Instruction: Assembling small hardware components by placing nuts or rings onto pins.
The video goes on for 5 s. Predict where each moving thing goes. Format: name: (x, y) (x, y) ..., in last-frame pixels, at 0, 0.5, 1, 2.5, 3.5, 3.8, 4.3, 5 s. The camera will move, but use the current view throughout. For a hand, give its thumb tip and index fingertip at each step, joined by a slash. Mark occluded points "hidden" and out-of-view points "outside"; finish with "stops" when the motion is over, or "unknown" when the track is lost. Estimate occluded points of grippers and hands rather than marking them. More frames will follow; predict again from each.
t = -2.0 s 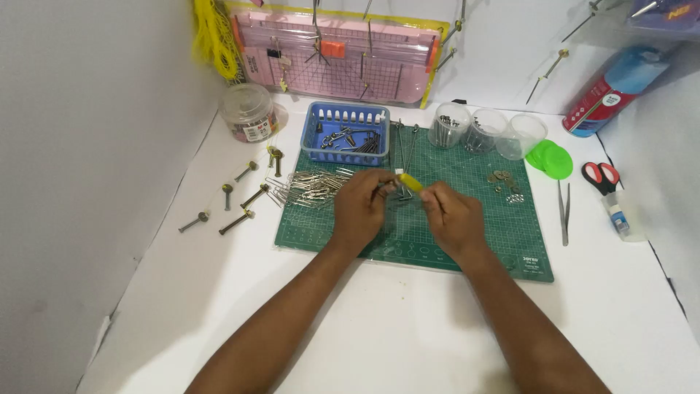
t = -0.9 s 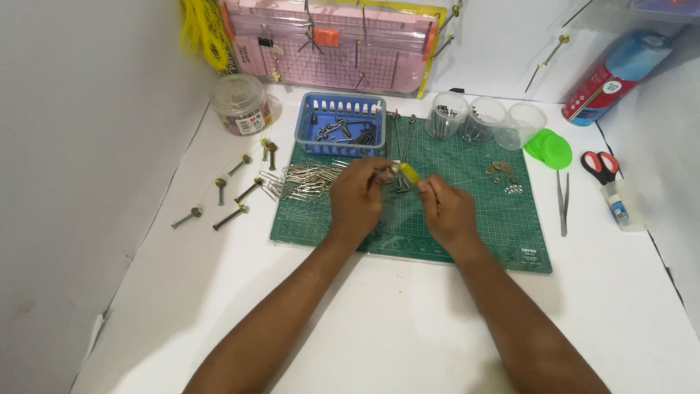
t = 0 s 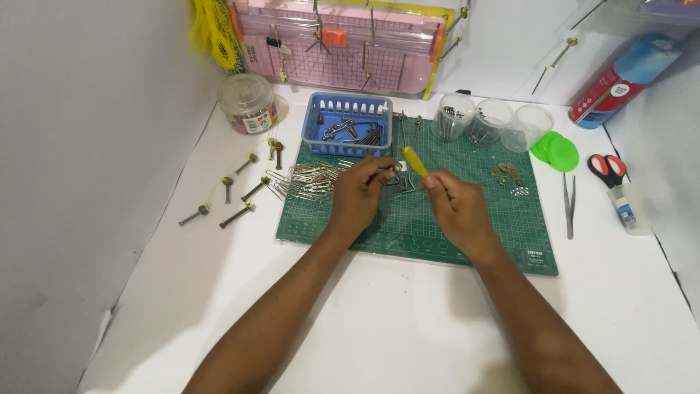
thin metal bolt: (383, 171) (376, 170) (376, 171) (369, 165) (379, 172) (372, 167) (383, 171) (375, 166)
small silver nut: (397, 166) hidden hidden (380, 159) (392, 166) (385, 162) (394, 165) (387, 161)
left hand: (393, 174)/(395, 163) (382, 166)/(386, 155) (379, 170)/(385, 159) (375, 163)/(378, 153) (388, 172)/(390, 163) (381, 166)/(383, 158) (390, 169)/(392, 160) (382, 166)/(385, 155)
right hand: (427, 181)/(419, 187) (416, 189)/(416, 184) (414, 186)/(414, 184) (420, 189)/(421, 186) stops

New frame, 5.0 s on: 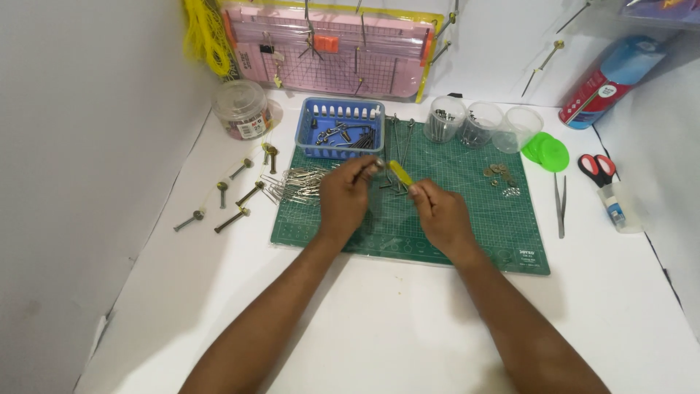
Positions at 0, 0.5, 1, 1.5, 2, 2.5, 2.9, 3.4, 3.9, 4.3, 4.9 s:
yellow toothbrush: (413, 187) (414, 183) (418, 184) (420, 184) (425, 184) (425, 184) (415, 188) (412, 189) (427, 180) (411, 191) (416, 186)
thin metal bolt: (367, 169) (372, 175) (377, 176) (360, 164) (367, 168) (368, 173) (380, 180) stops
small silver nut: (380, 163) (385, 170) (389, 171) (372, 157) (378, 160) (376, 167) (392, 179) (392, 176) (393, 173) hidden hidden
left hand: (374, 168)/(377, 157) (379, 175)/(380, 166) (384, 177)/(386, 169) (368, 162)/(372, 155) (378, 169)/(379, 157) (383, 175)/(382, 163) (393, 186)/(390, 178) (388, 182)/(387, 177) (390, 181)/(387, 177) (389, 185)/(386, 177) (390, 183)/(385, 171)
right hand: (413, 190)/(412, 193) (411, 185)/(412, 189) (415, 187)/(414, 190) (419, 187)/(420, 187) (422, 186)/(421, 191) (422, 187)/(418, 192) (413, 190)/(414, 193) (410, 194)/(411, 193) (424, 183)/(424, 183) (408, 194)/(410, 195) (414, 190)/(414, 185)

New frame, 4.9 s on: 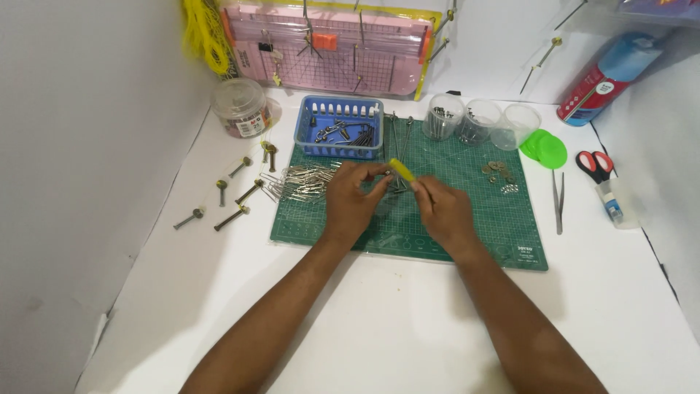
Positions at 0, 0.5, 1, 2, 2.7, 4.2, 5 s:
yellow toothbrush: (416, 183) (418, 189) (431, 177) (421, 183) (429, 176) (406, 188) (422, 182)
left hand: (390, 180)/(385, 168) (395, 183)/(393, 178) (393, 182)/(390, 178) (397, 184)/(393, 179) (389, 181)/(387, 182) (381, 176)/(377, 177) (380, 172)/(383, 168)
right hand: (414, 187)/(414, 182) (415, 191)/(416, 188) (429, 180)/(428, 183) (418, 185)/(419, 184) (426, 178)/(426, 177) (405, 190)/(408, 188) (424, 183)/(415, 194)

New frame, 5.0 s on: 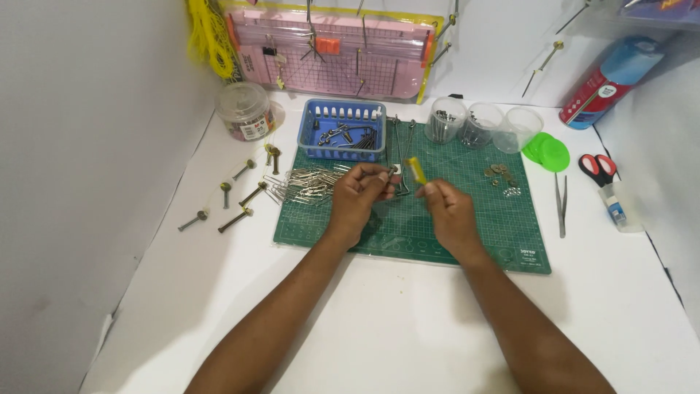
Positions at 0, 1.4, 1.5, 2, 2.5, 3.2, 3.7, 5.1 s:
yellow toothbrush: (425, 186) (427, 179) (416, 191) (424, 186) (428, 180) (412, 193) (461, 177) (434, 179)
thin metal bolt: (382, 175) (380, 181) (376, 181) (380, 180) (381, 184) (379, 190) (379, 174) (384, 179)
right hand: (428, 187)/(418, 197) (423, 181)/(422, 183) (413, 193)/(414, 190) (422, 186)/(422, 185) (427, 182)/(426, 183) (409, 196)/(414, 196) (469, 169)/(452, 185) (429, 181)/(429, 183)

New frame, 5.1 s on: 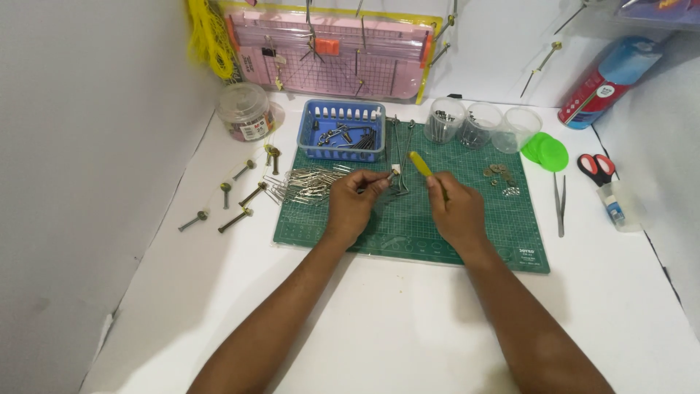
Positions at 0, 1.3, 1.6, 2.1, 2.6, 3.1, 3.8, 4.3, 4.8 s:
yellow toothbrush: (432, 178) (418, 187) (419, 185) (414, 190) (416, 190) (428, 186) (417, 185) (418, 185) (437, 200)
right hand: (427, 181)/(427, 182) (414, 189)/(417, 193) (414, 187)/(417, 188) (412, 192)/(414, 191) (413, 192)/(415, 192) (425, 186)/(425, 186) (415, 188)/(416, 188) (416, 187)/(416, 190) (427, 201)/(432, 189)

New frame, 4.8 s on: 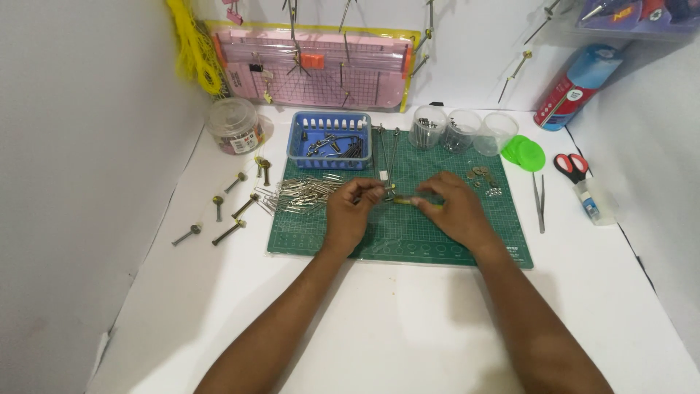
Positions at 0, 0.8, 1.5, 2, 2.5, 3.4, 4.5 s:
yellow toothbrush: (424, 202) (443, 210) stops
thin metal bolt: (380, 187) (390, 197) (397, 193) (436, 170) (433, 169) (435, 179) (442, 185)
small silver nut: (390, 186) (398, 197) (405, 191) (447, 171) (475, 172) (481, 175) (500, 185)
small brass washer: (388, 187) (395, 198) (402, 193) (445, 172) (473, 177) (476, 173) hidden
left hand: (379, 190)/(382, 186) (385, 194)/(385, 191) (392, 193)/(392, 191) (435, 176)/(436, 173) (431, 163)/(429, 179) (438, 184)/(434, 175) (441, 192)/(441, 180)
right hand: (415, 203)/(419, 192) (408, 191)/(401, 193) (411, 195)/(410, 187) (451, 176)/(458, 168) (477, 173)/(485, 163) (485, 186)/(483, 174) (478, 178)/(480, 170)

